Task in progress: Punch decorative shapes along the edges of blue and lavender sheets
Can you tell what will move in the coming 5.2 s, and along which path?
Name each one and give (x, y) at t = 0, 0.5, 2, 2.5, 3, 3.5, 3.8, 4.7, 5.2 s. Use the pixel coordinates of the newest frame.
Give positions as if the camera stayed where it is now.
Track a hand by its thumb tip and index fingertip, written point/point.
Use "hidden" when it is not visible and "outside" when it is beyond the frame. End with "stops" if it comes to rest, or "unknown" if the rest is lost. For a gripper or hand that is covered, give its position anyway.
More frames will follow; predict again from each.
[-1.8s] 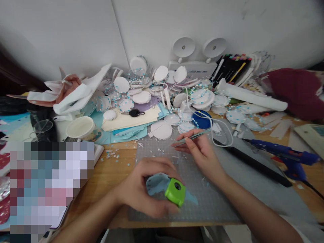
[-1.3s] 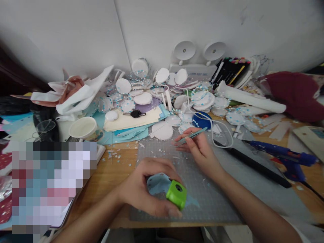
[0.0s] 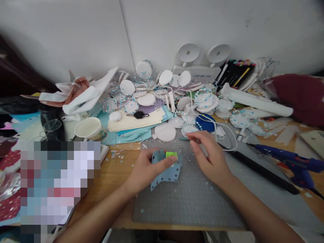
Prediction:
green craft punch: (171, 156) (191, 148) (179, 173) (178, 176) (179, 176) (181, 178) (184, 178) (185, 180) (188, 185)
blue sheet with punched edges: (165, 171) (175, 161) (160, 192) (161, 190) (162, 190) (163, 191) (163, 191) (160, 190) (159, 188)
teal tweezers: (188, 139) hidden (194, 143) stops
left hand: (178, 159)/(172, 165) (177, 161)/(172, 171) (153, 173)/(159, 172) (151, 175)/(155, 175) (151, 178)/(154, 177) (151, 181)/(159, 173) (150, 181)/(159, 172) (146, 180)/(153, 171) (132, 179)/(141, 171)
right hand: (191, 145)/(185, 136) (188, 158)/(185, 146) (169, 173)/(166, 174) (169, 174)/(166, 175) (170, 176)/(166, 175) (173, 178)/(167, 178) (174, 177)/(166, 176) (176, 178)/(175, 179) (181, 180)/(175, 181)

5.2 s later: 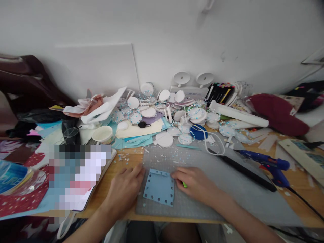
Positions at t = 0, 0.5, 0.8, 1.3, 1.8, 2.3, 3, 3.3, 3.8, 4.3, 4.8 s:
green craft punch: (184, 184) (196, 184) (215, 170) (223, 174) stops
blue sheet with punched edges: (159, 187) (162, 187) (161, 184) (161, 186) (161, 185) (162, 187) (161, 187) (162, 187) (162, 188) (164, 189) (164, 192)
long black knife: (246, 172) (246, 172) (246, 172) (241, 172) (218, 186) (198, 195) (193, 188) (191, 186) (194, 189) (192, 182) (193, 191)
left hand: (137, 178)/(144, 172) (165, 194)/(167, 176) (159, 193)/(165, 176) (154, 189)/(162, 176) (154, 187)/(165, 176) (153, 189)/(168, 177) (152, 188)/(166, 174) (153, 188)/(164, 172) (153, 186)/(167, 175) (154, 185)/(167, 175) (152, 190)/(165, 176)
right hand: (178, 180)/(173, 181) (188, 178)/(183, 170) (223, 169)/(218, 159) (242, 174)/(236, 165) (224, 195)/(215, 179) (210, 206)/(194, 189) (206, 200)/(190, 184) (205, 196)/(188, 181) (204, 198)/(190, 181) (200, 187)/(184, 175) (204, 201)/(188, 185)

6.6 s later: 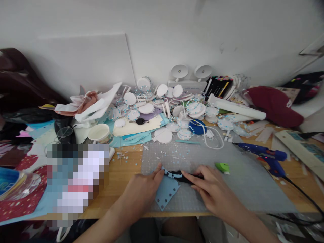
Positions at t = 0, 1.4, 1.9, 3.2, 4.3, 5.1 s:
green craft punch: (222, 167) (222, 167) (222, 167) (268, 212) (174, 160) (184, 146)
blue sheet with punched edges: (165, 190) (161, 189) (139, 166) (171, 164) (162, 157) (175, 161)
long black knife: (188, 179) (233, 164) (246, 173) (250, 172) stops
left hand: (151, 184)/(163, 171) (153, 179)/(152, 180) (132, 163)/(126, 170) (167, 150)/(161, 157) unknown
right hand: (197, 185)/(182, 172) (247, 174)/(232, 160) (236, 175)/(227, 159) (252, 202)/(240, 201) (174, 170)/(168, 156) (184, 155)/(182, 140)

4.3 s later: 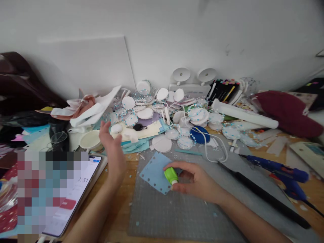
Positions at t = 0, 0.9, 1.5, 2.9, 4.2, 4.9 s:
green craft punch: (171, 176) (183, 162) (177, 167) (173, 172) (171, 179) (171, 175)
blue sheet with punched edges: (157, 172) (172, 179) (173, 185) (170, 186) (168, 197) (168, 192)
right hand: (171, 190)/(164, 171) (181, 173)/(180, 154) (174, 178)/(174, 159) (171, 184)/(167, 166) (166, 188)/(165, 180) (166, 185)/(164, 174)

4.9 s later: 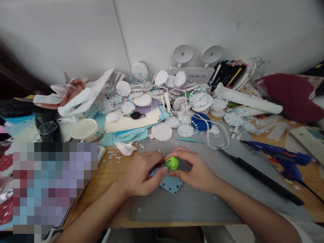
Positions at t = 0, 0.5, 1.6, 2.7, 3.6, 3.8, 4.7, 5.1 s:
green craft punch: (172, 163) (175, 159) (176, 162) (175, 166) (171, 173) (171, 172) (173, 172) (169, 166)
blue sheet with punched edges: (170, 180) (168, 176) (163, 179) (163, 175) (162, 184) (162, 184) (162, 174) (161, 169)
left hand: (167, 169)/(164, 172) (162, 167)/(158, 174) (159, 168)/(154, 177) (161, 167)/(161, 174) (178, 188)/(165, 172) (177, 187)/(165, 171) (178, 185)/(174, 165) (170, 171)/(169, 158)
right hand: (167, 174)/(165, 163) (171, 171)/(168, 154) (172, 174)/(170, 159) (169, 177)/(169, 165) (169, 178)/(168, 176) (168, 178)/(168, 176) (174, 174)/(175, 170) (184, 170)/(177, 167)

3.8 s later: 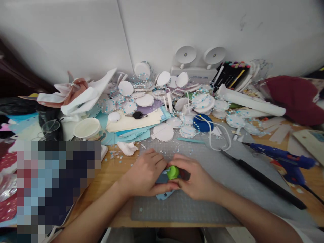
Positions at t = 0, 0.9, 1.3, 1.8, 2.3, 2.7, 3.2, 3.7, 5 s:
green craft punch: (173, 173) (175, 173) (171, 166) (172, 166) (172, 166) (172, 166) (173, 168) (171, 162) (178, 164)
blue sheet with punched edges: (164, 184) (164, 174) (163, 169) (166, 167) (166, 167) (166, 167) (163, 171) (164, 174) (167, 171)
left hand: (179, 188)/(167, 171) (180, 185)/(176, 165) (172, 171)/(171, 159) (173, 169)/(171, 159) (172, 168)/(172, 159) (172, 170)/(172, 160) (175, 173)/(171, 163) (173, 162)/(165, 167) (166, 162)/(169, 169)
right hand: (170, 178)/(170, 176) (176, 174)/(178, 170) (186, 171)/(179, 167) (184, 172)/(174, 168) (178, 166)/(177, 169) (178, 164)/(177, 169) (186, 152)/(183, 155) (169, 177)/(167, 155) (172, 173)/(171, 164)

